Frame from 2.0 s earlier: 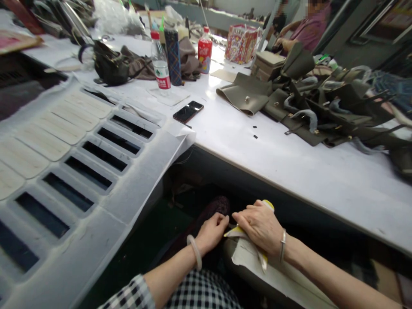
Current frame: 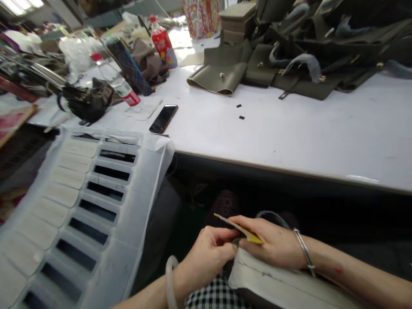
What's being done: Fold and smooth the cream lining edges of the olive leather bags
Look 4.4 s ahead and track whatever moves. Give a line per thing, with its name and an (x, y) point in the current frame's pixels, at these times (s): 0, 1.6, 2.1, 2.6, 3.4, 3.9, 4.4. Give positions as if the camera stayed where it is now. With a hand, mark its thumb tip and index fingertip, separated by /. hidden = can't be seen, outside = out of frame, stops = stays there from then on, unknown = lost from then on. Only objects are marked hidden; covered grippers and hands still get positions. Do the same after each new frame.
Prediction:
olive leather bag with cream lining: (290, 283) hidden hidden (300, 283) (331, 295) (324, 301) (323, 301)
yellow notched scraper tool: (246, 233) outside outside outside hidden hidden (345, 144)
right hand: (240, 244)/(225, 231) (228, 291)/outside (234, 289)/(210, 307) (233, 287)/(214, 298) unknown

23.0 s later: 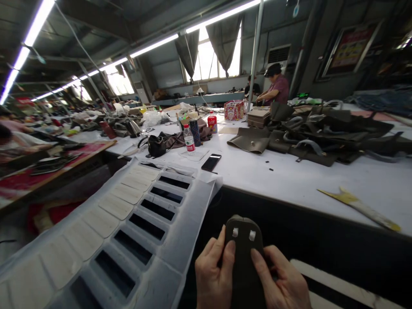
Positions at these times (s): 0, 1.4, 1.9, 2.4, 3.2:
olive leather bag with cream lining: (245, 262) (270, 269) (283, 295) stops
left hand: (232, 245)/(231, 226) (242, 255)/(266, 245) (260, 255)/(279, 261) (259, 255)/(285, 259) (268, 254)/(270, 239)
right hand: (252, 252)/(254, 268) (282, 297)/(266, 288) unknown

